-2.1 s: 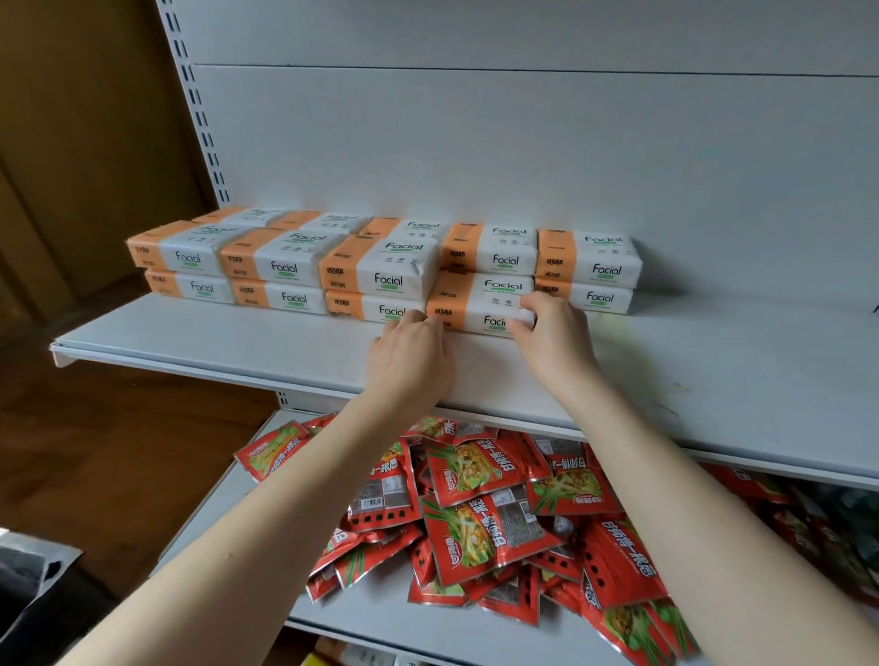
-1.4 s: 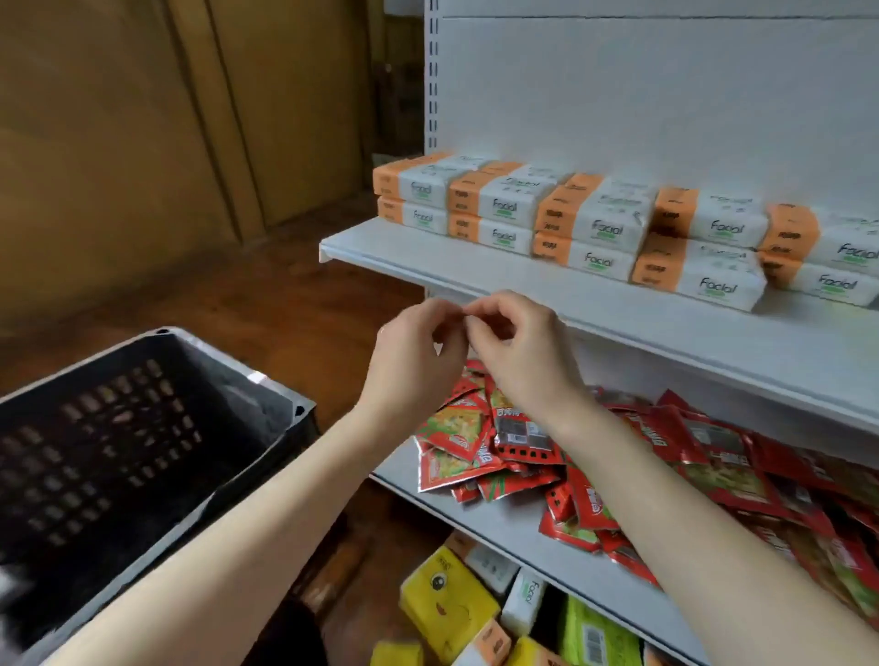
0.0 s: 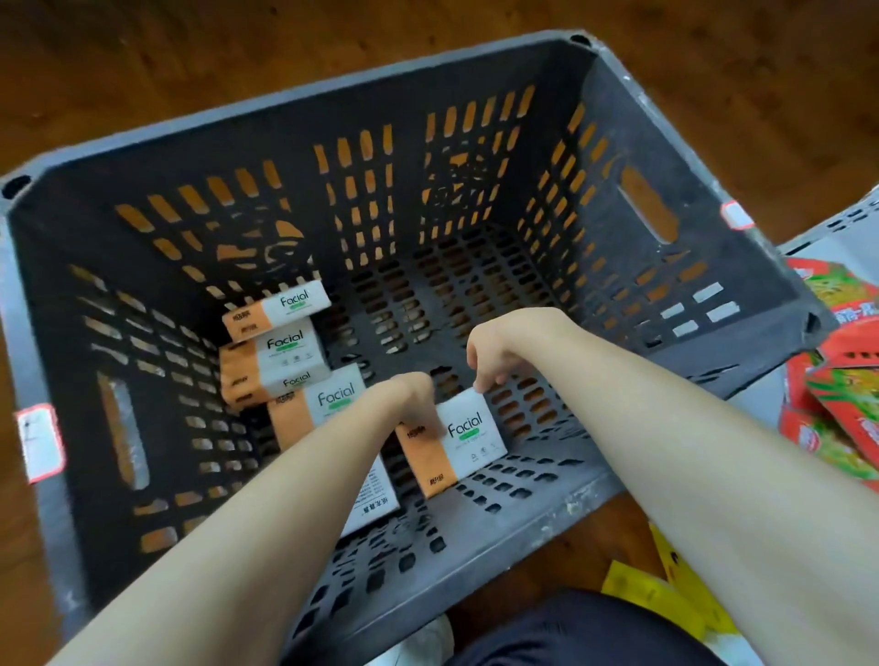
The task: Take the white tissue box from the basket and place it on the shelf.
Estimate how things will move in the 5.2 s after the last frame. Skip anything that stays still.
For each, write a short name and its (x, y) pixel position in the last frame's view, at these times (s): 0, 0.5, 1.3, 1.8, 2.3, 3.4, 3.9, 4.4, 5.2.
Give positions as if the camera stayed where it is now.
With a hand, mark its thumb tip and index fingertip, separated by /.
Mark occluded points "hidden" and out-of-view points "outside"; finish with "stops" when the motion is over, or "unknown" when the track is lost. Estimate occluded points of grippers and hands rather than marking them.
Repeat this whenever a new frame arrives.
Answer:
white and orange tissue pack: (450, 441) (524, 329) hidden hidden hidden hidden hidden hidden hidden
white and orange tissue pack: (277, 310) (277, 310) (277, 310) (277, 310) (277, 310) (277, 310) (277, 310) (252, 316) (471, 204)
left hand: (446, 432)/(427, 423) (503, 297)/(506, 286) unknown
right hand: (473, 387)/(476, 367) (521, 289)/(545, 235) unknown

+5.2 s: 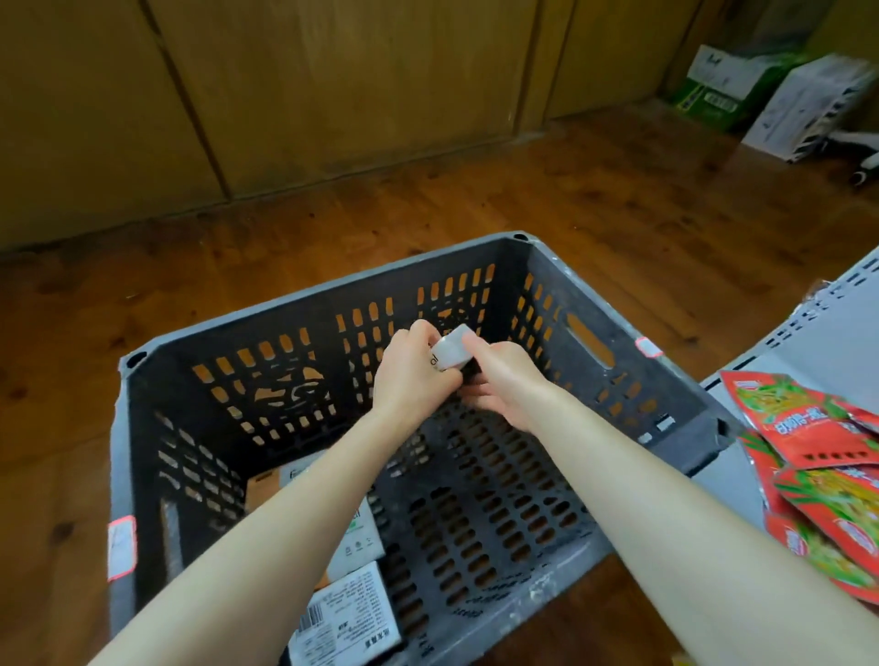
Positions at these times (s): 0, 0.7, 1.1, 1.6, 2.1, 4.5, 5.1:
white and orange tissue pack: (450, 349) outside hidden hidden hidden hidden hidden
left hand: (455, 367)/(441, 343) (776, 332)/(760, 338) unknown
right hand: (461, 337)/(467, 350) outside unknown

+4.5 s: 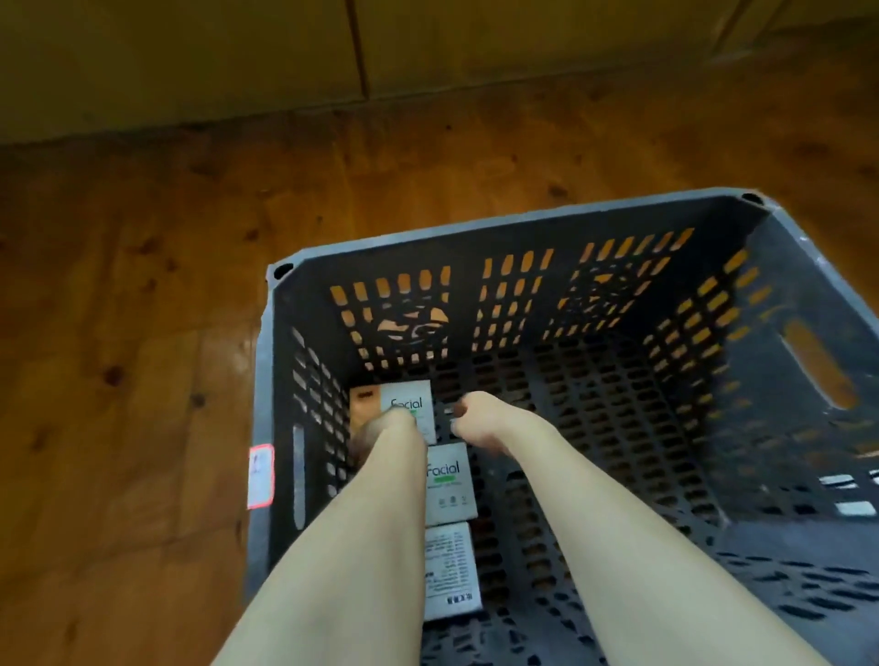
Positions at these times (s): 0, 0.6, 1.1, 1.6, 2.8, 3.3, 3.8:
white and orange tissue pack: hidden hidden (473, 366) outside hidden hidden hidden
right hand: (459, 423)/(456, 420) (499, 389)/(503, 373) (533, 371)/(541, 364) outside unknown

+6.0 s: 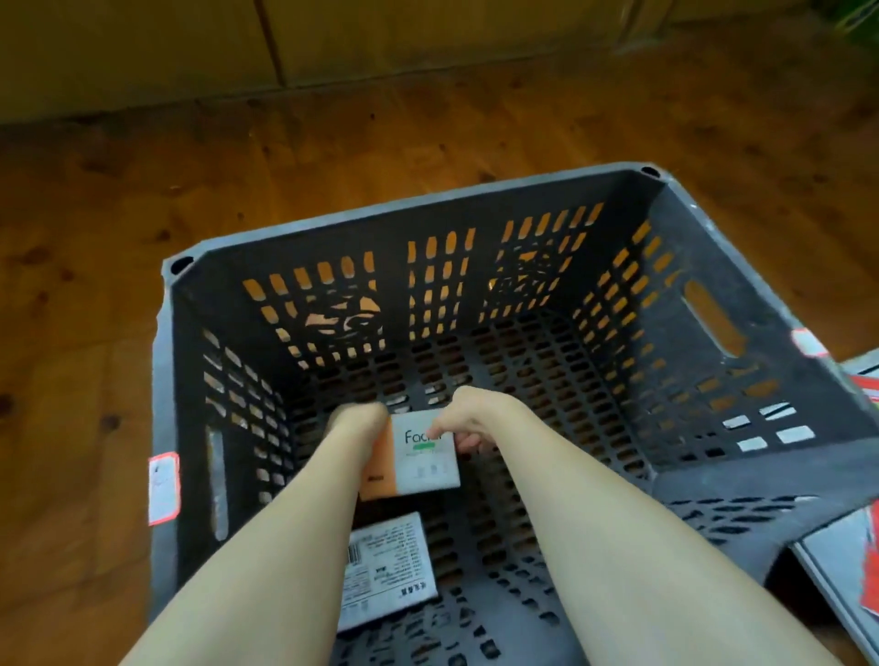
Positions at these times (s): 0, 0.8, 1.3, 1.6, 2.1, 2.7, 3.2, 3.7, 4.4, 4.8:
white and orange tissue pack: (409, 453) outside hidden hidden hidden hidden outside outside outside outside
left hand: (388, 408)/(389, 421) outside unknown
right hand: (428, 434)/(445, 433) outside unknown

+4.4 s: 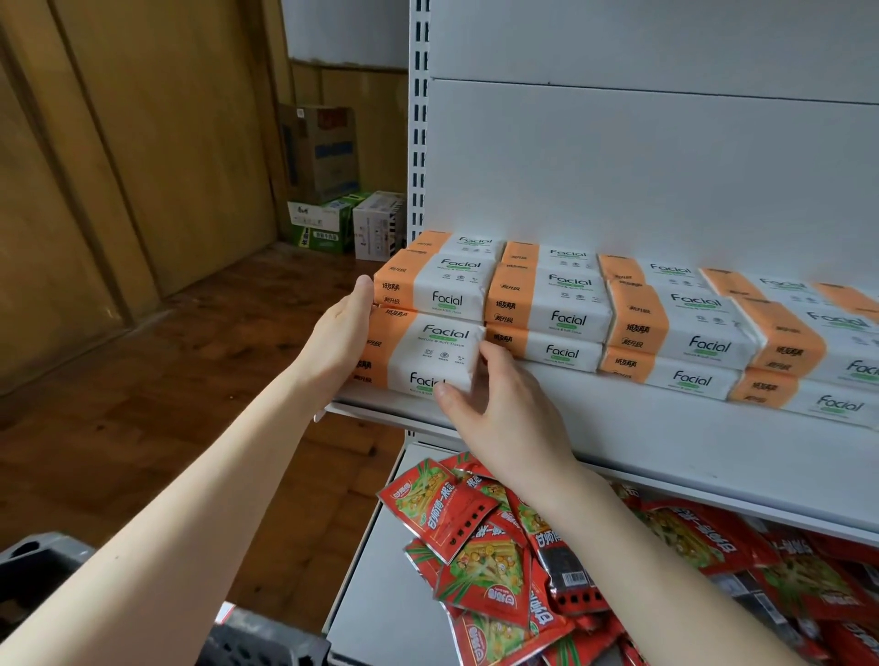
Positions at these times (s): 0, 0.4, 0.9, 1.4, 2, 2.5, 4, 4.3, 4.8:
white and orange tissue pack: hidden hidden hidden hidden outside outside (453, 462) (410, 353) (411, 323)
left hand: (368, 272)/(389, 292) (351, 285)/(369, 308) (242, 548)/(269, 548) outside outside outside (385, 485)/(383, 453) (341, 377)/(328, 329) (355, 356)/(360, 329)
right hand: (437, 376)/(458, 344) (447, 379)/(465, 337) (351, 636)/(335, 594) outside outside outside (479, 489)/(491, 415) (443, 383)/(475, 318) (433, 370)/(475, 315)

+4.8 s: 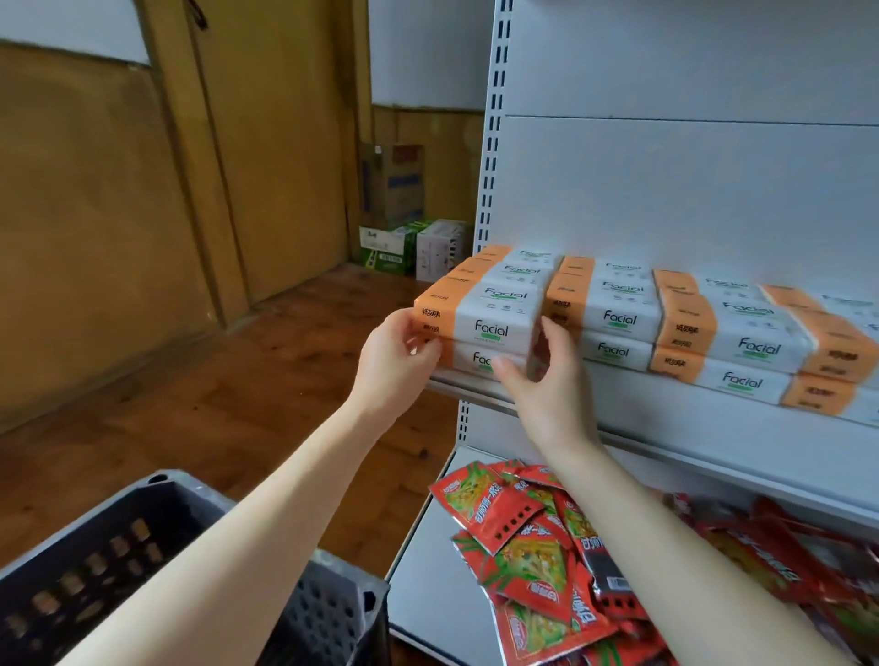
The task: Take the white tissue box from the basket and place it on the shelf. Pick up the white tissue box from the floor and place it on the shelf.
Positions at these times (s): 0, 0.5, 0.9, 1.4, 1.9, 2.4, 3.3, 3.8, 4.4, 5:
white and orange tissue pack: hidden hidden hidden hidden outside outside outside outside outside (665, 414)
left hand: (429, 336)/(434, 315) (425, 317)/(432, 323) (424, 319)/(433, 315) (414, 335)/(426, 316) (490, 447)/(494, 421) (668, 642)/(676, 623) outside outside (700, 507)/(623, 472) (563, 412)/(558, 402)
right hand: (495, 351)/(533, 309) (509, 353)/(523, 319) (513, 354)/(522, 331) (507, 352)/(522, 337) (563, 441)/(561, 425) (675, 629)/(667, 607) outside outside (797, 520)/(801, 508) (658, 401)/(662, 371)

